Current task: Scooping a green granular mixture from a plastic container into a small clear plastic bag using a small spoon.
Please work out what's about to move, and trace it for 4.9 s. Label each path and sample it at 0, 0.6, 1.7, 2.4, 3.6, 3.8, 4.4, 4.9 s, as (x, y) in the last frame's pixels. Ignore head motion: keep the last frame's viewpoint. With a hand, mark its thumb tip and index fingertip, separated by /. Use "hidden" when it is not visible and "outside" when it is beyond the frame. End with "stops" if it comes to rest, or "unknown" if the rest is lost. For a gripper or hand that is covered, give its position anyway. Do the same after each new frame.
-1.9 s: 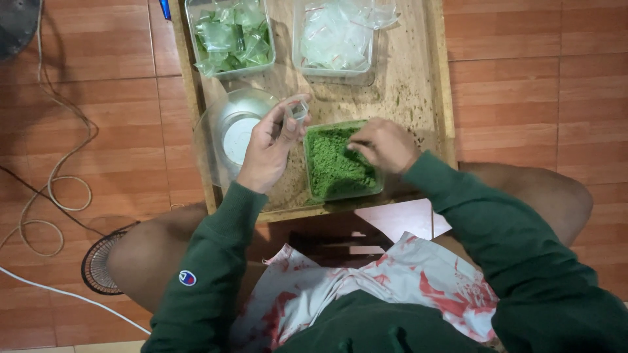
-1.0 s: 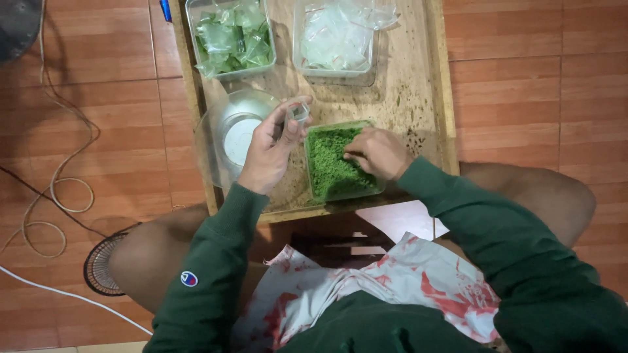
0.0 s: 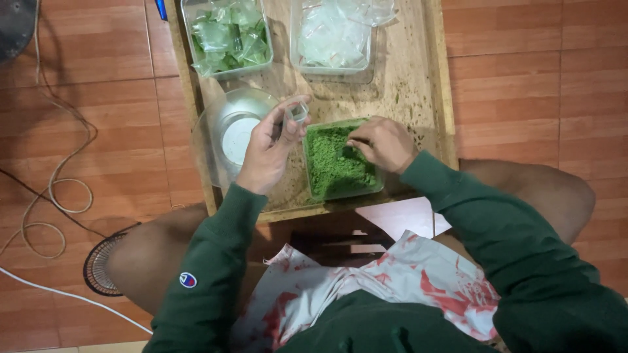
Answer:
small green plastic spoon: (349, 149) (346, 154) (349, 159) (350, 151) (350, 142) (350, 141) (352, 139) (356, 133)
right hand: (354, 142)/(349, 138) (352, 147)/(348, 145) (356, 153)/(348, 153) (353, 149)/(349, 148) (350, 133)/(347, 135) (351, 135)/(346, 131) (356, 132)/(352, 131) (366, 124)/(364, 125)

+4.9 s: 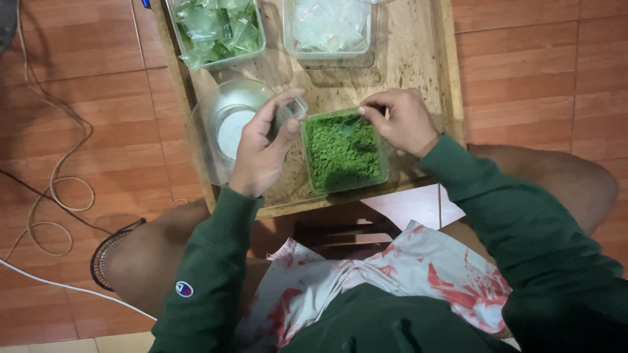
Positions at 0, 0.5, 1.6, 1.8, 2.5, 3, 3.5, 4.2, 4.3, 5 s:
small clear plastic bag: (291, 113) (305, 130) (288, 126) (282, 120) (283, 120) (288, 116) (288, 115) (301, 118) (301, 118) (314, 129)
small green plastic spoon: (355, 121) (361, 98) (359, 90) (358, 125) (352, 130) (355, 130) (357, 131) (365, 115) (367, 109) (362, 103)
left hand: (298, 121)/(301, 90) (320, 137)/(313, 108) (297, 123)/(313, 96) (291, 117)/(304, 92) (264, 104)/(302, 90) (280, 115)/(302, 91) (284, 115)/(302, 91) (305, 122)/(317, 110) (312, 125)/(318, 107) (324, 134)/(329, 114)
right hand: (366, 110)/(364, 111) (383, 85)/(380, 89) (374, 89)/(371, 84) (365, 123)/(360, 121) (358, 125)/(354, 120) (363, 116)/(359, 118) (360, 125)/(357, 120) (381, 105)/(376, 106) (386, 98)/(382, 97) (393, 101)/(385, 94)

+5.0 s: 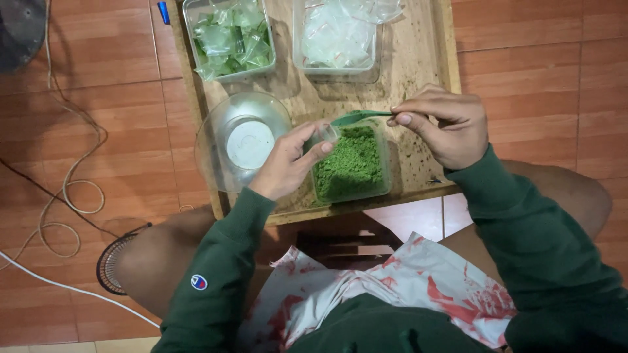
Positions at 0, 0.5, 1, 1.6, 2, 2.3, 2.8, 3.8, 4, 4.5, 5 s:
small clear plastic bag: (322, 138) (290, 124) (289, 125) (288, 131) (286, 132) (286, 132) (290, 134) (296, 134) (298, 134) (299, 134) (307, 132)
small green plastic spoon: (369, 115) (374, 139) (364, 157) (361, 152) (356, 164) (357, 165) (356, 167) (358, 166) (359, 166) (359, 167) (365, 156)
left hand: (331, 143)/(337, 124) (289, 120)/(311, 95) (303, 129)/(312, 98) (257, 108)/(309, 113) (252, 109)/(310, 112) (251, 109)/(313, 111) (254, 111)/(317, 116) (272, 112)/(320, 113) (273, 113)/(321, 112) (276, 115)/(321, 112) (309, 123)/(324, 114)
right hand: (398, 113)/(391, 107) (381, 137)/(374, 135) (369, 156)/(361, 151) (366, 147)/(360, 143) (364, 160)/(358, 159) (365, 159)/(361, 158) (363, 160)/(359, 157) (364, 156)/(358, 155) (365, 157)/(359, 157) (366, 157)/(359, 158) (374, 141)/(369, 141)

